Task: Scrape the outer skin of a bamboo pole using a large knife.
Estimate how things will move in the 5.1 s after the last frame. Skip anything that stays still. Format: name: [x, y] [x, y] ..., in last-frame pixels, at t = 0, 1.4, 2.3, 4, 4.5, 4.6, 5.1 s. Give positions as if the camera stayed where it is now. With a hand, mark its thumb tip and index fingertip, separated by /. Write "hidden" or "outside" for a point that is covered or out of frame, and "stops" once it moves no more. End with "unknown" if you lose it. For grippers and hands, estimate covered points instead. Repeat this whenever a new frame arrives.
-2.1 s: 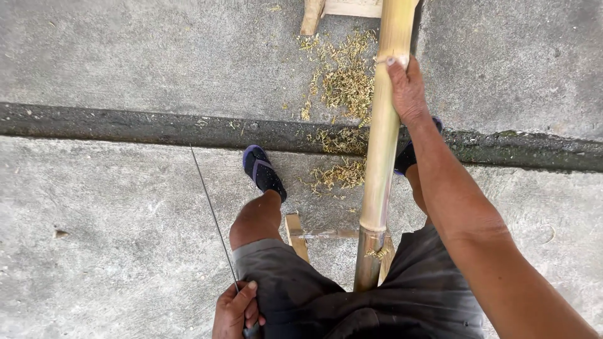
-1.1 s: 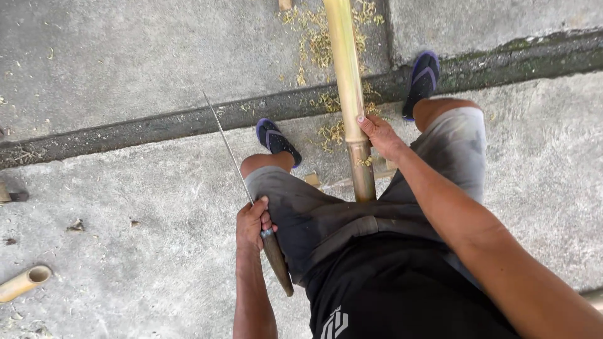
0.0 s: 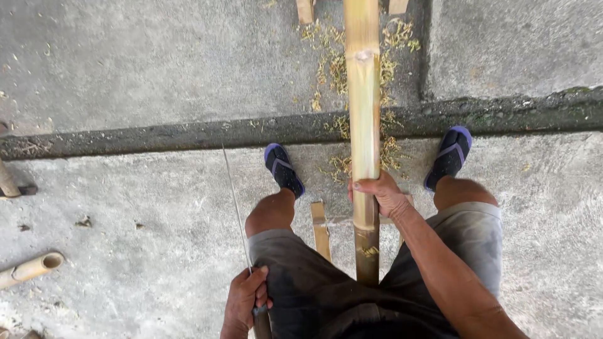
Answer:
large knife with wooden handle: [247, 256] [257, 245] [347, 213] [344, 10] [345, 16] [349, 30] [353, 53]
long bamboo pole: [364, 99] [381, 90] [371, 76] stops
left hand: [265, 268]/[263, 277] [276, 256]/[273, 260] [332, 216]/[316, 218] [345, 15]/[317, 24] [347, 23]/[318, 38] [346, 34]/[318, 53] [350, 61]/[322, 76]
right hand: [356, 188]/[350, 173] [360, 220]/[375, 198] [391, 180]/[399, 151] [416, 4]/[430, 0] unknown

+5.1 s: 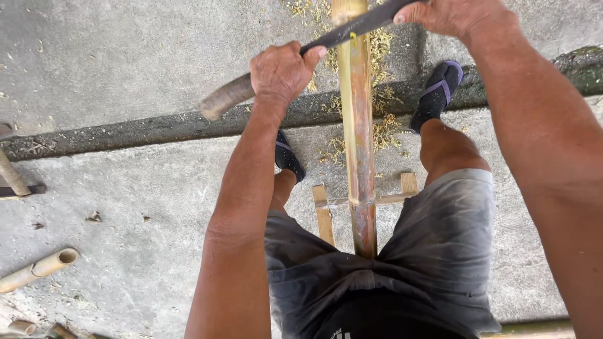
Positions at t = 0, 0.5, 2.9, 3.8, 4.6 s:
large knife with wooden handle: [328, 40] [329, 106] [302, 50] [320, 175] [322, 189]
left hand: [323, 49]/[298, 67] [324, 116]/[301, 121] [299, 58]/[278, 69] [316, 180]/[296, 182] [290, 201]/[275, 193]
right hand: [399, 19]/[411, 10] [391, 93]/[418, 77] unknown

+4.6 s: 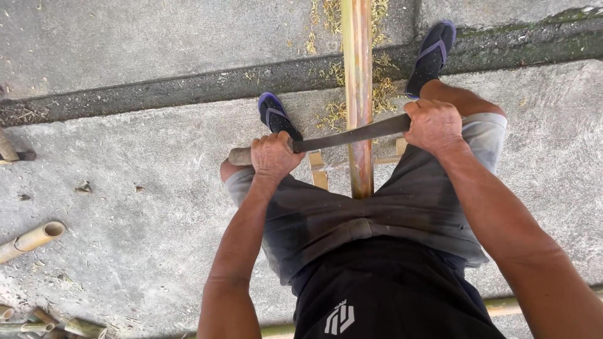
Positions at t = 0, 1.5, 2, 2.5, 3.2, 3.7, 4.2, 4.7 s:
large knife with wooden handle: [334, 140] [339, 86] [341, 85] outside [343, 93] [344, 53] [345, 67] [342, 44]
left hand: [302, 153]/[288, 145] [303, 99]/[286, 91] [305, 93]/[286, 85] outside [309, 103]/[288, 102] [297, 59]/[281, 62] [309, 81]/[290, 78] [306, 68]/[286, 62]
right hand: [409, 127]/[410, 115] [428, 63]/[428, 63] [428, 59]/[429, 53] outside [429, 68]/[427, 58] [431, 25]/[438, 22] [440, 40]/[435, 30] [439, 15]/[439, 13]

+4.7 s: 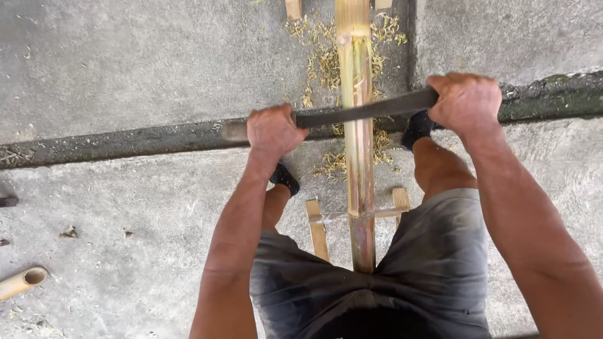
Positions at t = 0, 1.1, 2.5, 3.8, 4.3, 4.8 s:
large knife with wooden handle: [344, 115] [341, 58] [336, 101] [335, 87] [324, 125] [314, 27]
left hand: [308, 135]/[289, 129] [300, 76]/[281, 75] [300, 115]/[283, 106] [292, 95]/[276, 97] [305, 144]/[296, 136] [305, 39]/[289, 53]
right hand: [437, 93]/[437, 92] [437, 47]/[440, 52] [428, 84]/[431, 87] [430, 70]/[435, 71] [405, 98]/[411, 91] [380, 13]/[396, 5]

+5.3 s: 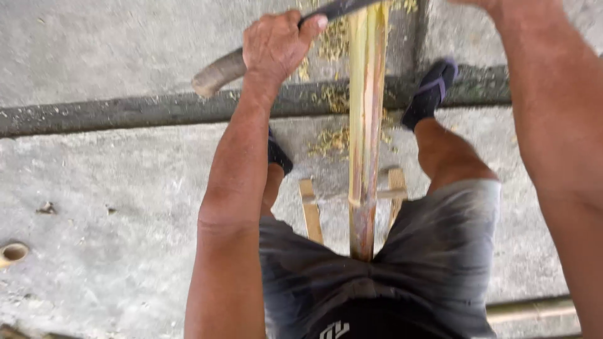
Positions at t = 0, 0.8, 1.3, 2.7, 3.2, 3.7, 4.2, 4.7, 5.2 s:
large knife with wooden handle: [325, 13] [329, 105] [334, 176] [350, 165] [356, 28] [356, 25] [356, 60] [357, 118] [347, 39]
left hand: [325, 28]/[299, 40] [325, 114]/[301, 118] [334, 183]/[310, 183] [341, 174]/[316, 176] [354, 34]/[324, 51] [354, 33]/[326, 47] [346, 70]/[319, 85] [345, 127]/[317, 132] [351, 48]/[321, 54]

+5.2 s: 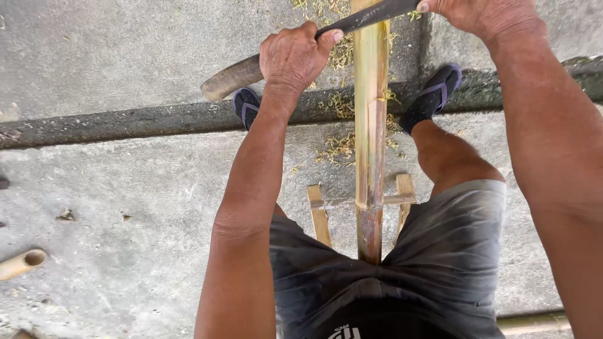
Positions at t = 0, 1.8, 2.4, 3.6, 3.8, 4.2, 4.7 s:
large knife with wooden handle: [337, 28] [333, 28] [338, 45] [339, 69] [338, 105] [338, 76] [336, 71]
left hand: [340, 34]/[313, 44] [335, 38]/[306, 52] [330, 58]/[302, 68] [328, 80]/[302, 90] [328, 113]/[303, 119] [325, 91]/[303, 99] [323, 89]/[307, 98]

